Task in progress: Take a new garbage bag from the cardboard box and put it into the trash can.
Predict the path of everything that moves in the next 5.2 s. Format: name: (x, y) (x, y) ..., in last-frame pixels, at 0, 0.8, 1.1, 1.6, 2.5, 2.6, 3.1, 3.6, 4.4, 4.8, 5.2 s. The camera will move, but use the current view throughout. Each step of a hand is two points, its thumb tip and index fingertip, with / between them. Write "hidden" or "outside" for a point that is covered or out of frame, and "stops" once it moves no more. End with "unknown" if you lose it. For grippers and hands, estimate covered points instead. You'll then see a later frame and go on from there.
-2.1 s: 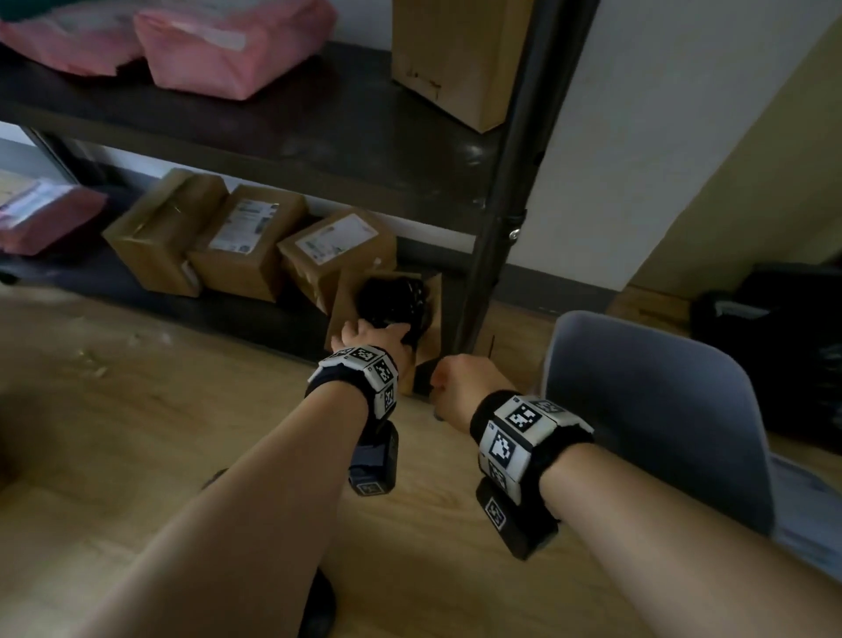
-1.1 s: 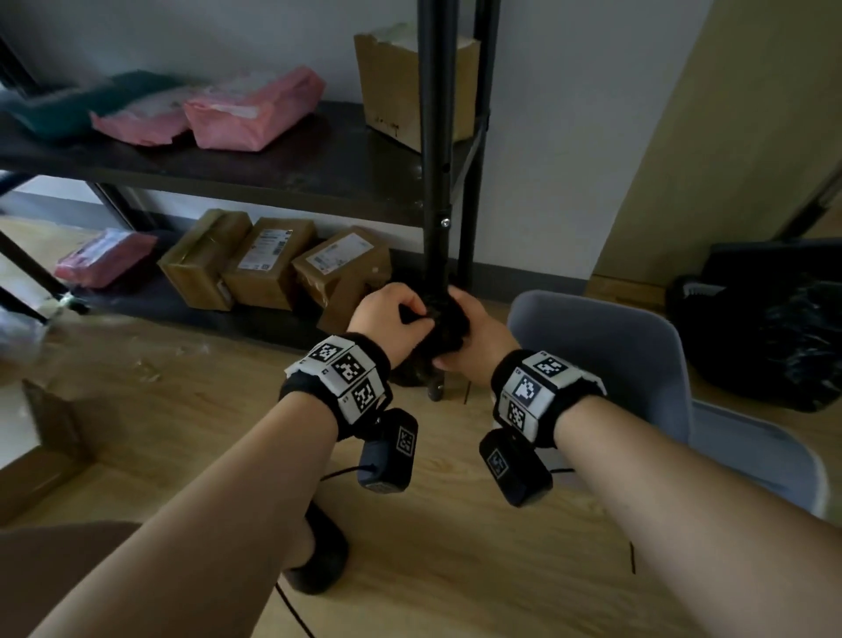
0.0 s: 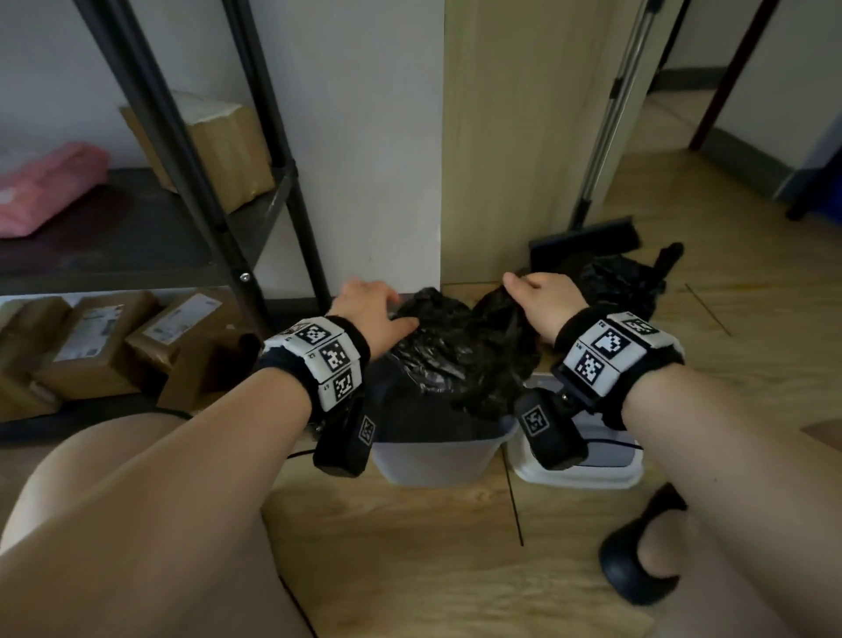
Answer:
new black garbage bag: (463, 349) (428, 376) (417, 365) (417, 372) (399, 339) (399, 335) (407, 333) (423, 371) (441, 373) (439, 378) (436, 379)
left hand: (419, 319)/(398, 310) (428, 303)/(421, 327) (383, 342)/(380, 340) (407, 360)/(404, 331) (368, 324)/(390, 327) (354, 322)/(378, 322) (350, 353)/(347, 341) (378, 433)/(351, 388) (399, 429)/(365, 387) (395, 430)/(363, 389) (385, 433)/(351, 390)
right hand: (505, 272)/(514, 314) (437, 356)/(434, 331) (441, 327)/(441, 334) (409, 310)/(399, 312) (451, 382)/(449, 386) (453, 377)/(448, 379) (466, 351)/(473, 322) (486, 381)/(499, 347) (511, 379)/(544, 347) (477, 364)/(538, 359) (541, 363)/(545, 323)

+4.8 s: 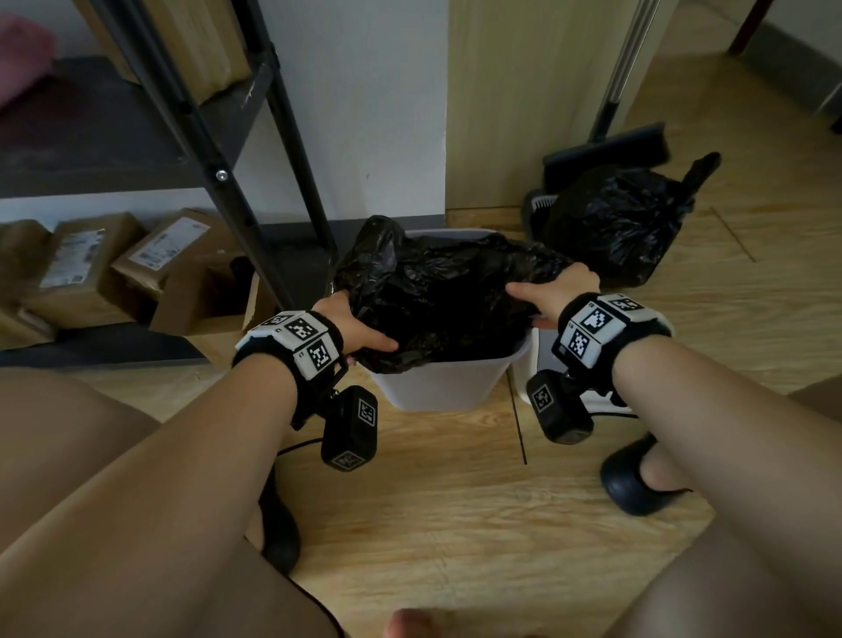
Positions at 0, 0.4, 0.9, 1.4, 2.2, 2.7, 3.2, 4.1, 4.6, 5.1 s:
new black garbage bag: (445, 296) (441, 298) (453, 311) (451, 319) (442, 317) (433, 305) (431, 311) (427, 316) (435, 306) (432, 306)
left hand: (399, 349)/(364, 309) (388, 353)/(350, 311) (384, 373)/(343, 329) (366, 365)/(318, 316) (381, 322)/(377, 294) (376, 255)/(366, 232) (388, 242)/(376, 237) (375, 243)/(362, 270) (381, 296)/(353, 297) (361, 354)/(357, 357)
right hand: (486, 279)/(552, 277) (556, 279)/(562, 237) (547, 342)/(556, 299) (536, 334)/(549, 305) (499, 301)/(498, 271) (484, 258)/(488, 218) (478, 248)/(496, 236) (466, 240)/(494, 253) (482, 270)/(511, 282) (497, 337)/(509, 334)

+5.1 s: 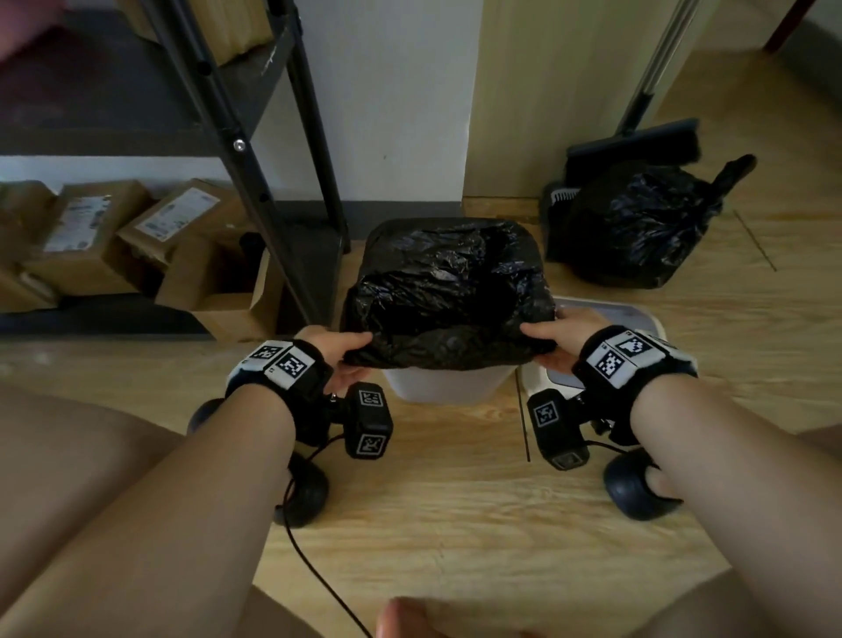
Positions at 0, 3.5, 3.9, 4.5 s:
new black garbage bag: (447, 297) hidden (452, 330) (437, 314)

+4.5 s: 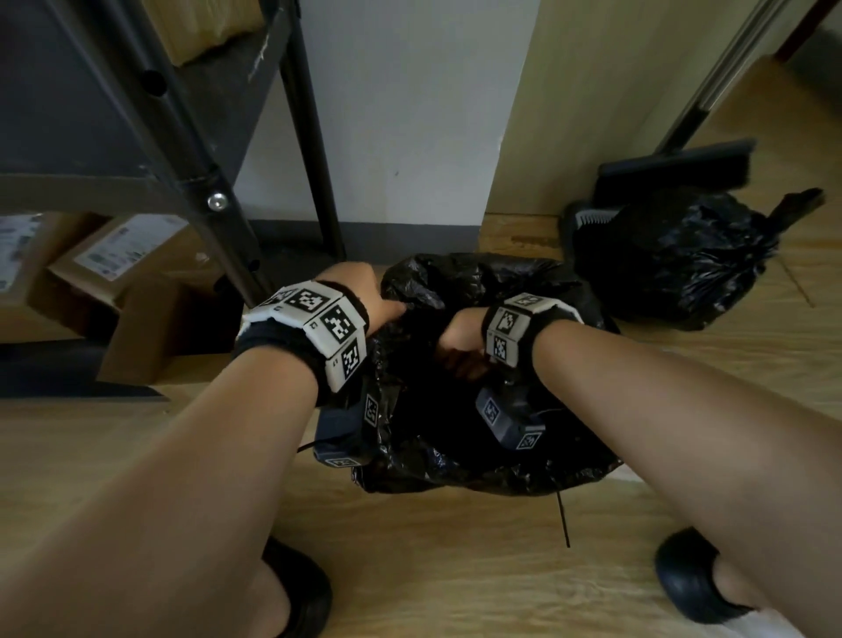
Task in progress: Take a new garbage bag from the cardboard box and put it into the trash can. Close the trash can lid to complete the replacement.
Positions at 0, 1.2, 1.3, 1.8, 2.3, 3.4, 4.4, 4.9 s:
new black garbage bag: (467, 379) (435, 357) stops
gray and white swing lid: (669, 391) (669, 391) (669, 391) (652, 402) (735, 404) (535, 363) (517, 371) (517, 369)
left hand: (404, 300)/(374, 287) (752, 415)/(710, 392) (740, 417)/(684, 385) (641, 397)/(585, 385) (733, 380)/(648, 365) (404, 346)/(431, 318) (421, 388)/(404, 385) (425, 394)/(403, 383)
right hand: (441, 353)/(444, 366) (800, 424)/(807, 442) (790, 424)/(790, 438) (701, 411)/(711, 403) (784, 403)/(800, 402) (638, 342)/(626, 329) (638, 355)/(624, 332) (631, 357)/(613, 345)

